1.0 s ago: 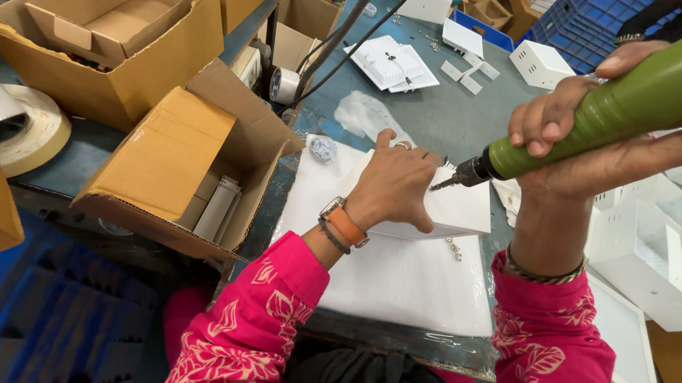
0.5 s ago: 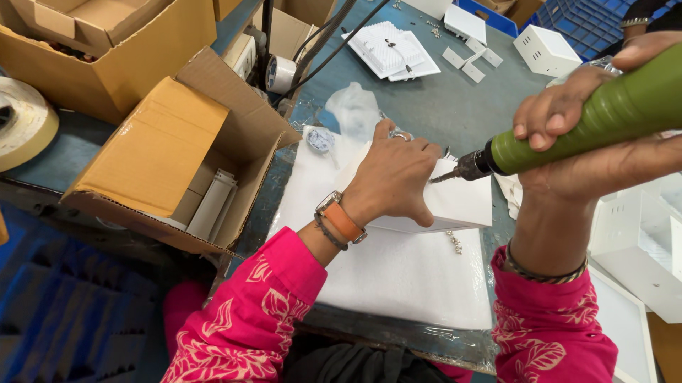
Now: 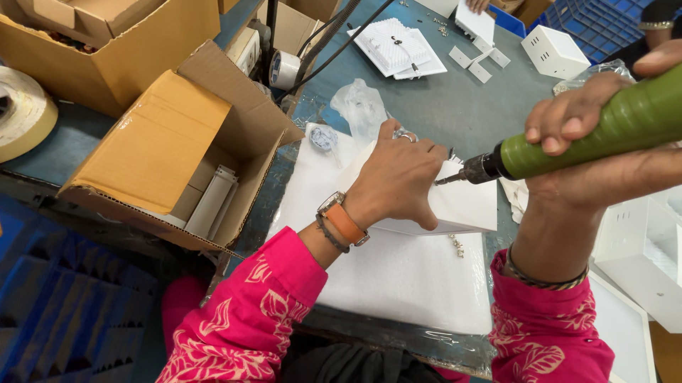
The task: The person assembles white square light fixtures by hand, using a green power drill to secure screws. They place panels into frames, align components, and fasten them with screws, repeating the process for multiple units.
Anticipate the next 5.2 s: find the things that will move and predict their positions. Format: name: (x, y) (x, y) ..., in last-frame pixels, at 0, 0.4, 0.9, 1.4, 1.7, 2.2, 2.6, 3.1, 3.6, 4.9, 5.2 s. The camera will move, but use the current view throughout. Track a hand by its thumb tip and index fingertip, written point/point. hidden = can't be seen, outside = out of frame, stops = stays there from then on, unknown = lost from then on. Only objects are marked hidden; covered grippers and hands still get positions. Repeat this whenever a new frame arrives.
green power drill: (605, 123) (600, 126) (594, 124) (606, 110) (678, 95) (587, 155) (635, 17) stops
white square light fixture: (435, 198) (435, 198) (435, 198) (439, 195) (436, 220) (420, 282) (423, 279) (453, 271) (447, 284) (436, 295) (435, 295)
left hand: (425, 219)/(426, 175) (425, 219)/(427, 177) (425, 220)/(428, 177) (427, 220)/(433, 171) (425, 255)/(444, 187) (394, 339)/(423, 335) (402, 342)/(427, 313) (401, 243)/(405, 233) (394, 266)/(388, 255) (396, 259)/(379, 246) (388, 258)/(370, 244)
right hand: outside/(618, 96) outside/(602, 118) outside/(592, 99) outside/(586, 99) outside/(620, 79) (606, 144)/(570, 124) (561, 199)/(549, 181) (517, 287)/(477, 270) (526, 305)/(483, 264) (491, 315)/(505, 261) (494, 314)/(507, 257)

